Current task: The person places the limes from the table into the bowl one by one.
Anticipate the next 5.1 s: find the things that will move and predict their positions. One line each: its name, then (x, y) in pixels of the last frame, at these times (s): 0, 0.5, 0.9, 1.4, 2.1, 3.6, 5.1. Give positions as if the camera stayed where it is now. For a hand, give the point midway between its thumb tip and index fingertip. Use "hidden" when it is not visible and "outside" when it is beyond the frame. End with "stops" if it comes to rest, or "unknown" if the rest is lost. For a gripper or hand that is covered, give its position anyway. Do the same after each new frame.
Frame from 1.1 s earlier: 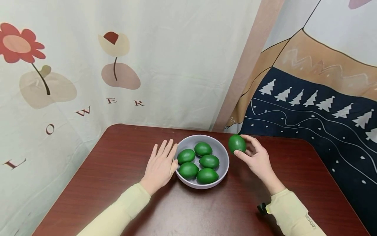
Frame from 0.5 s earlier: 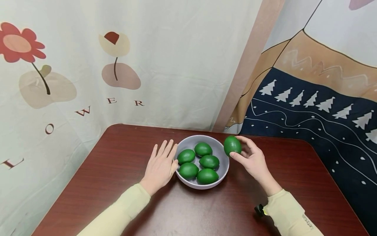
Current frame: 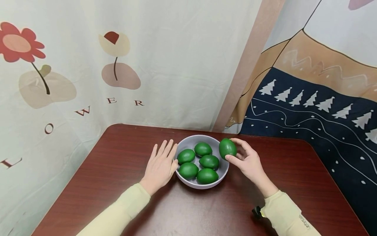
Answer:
green lime: (227, 149) (224, 151) (221, 153) (218, 154) (214, 150) (205, 156) (200, 159)
right hand: (223, 149) (220, 151) (216, 153) (213, 153) (209, 148) (199, 153) (193, 158)

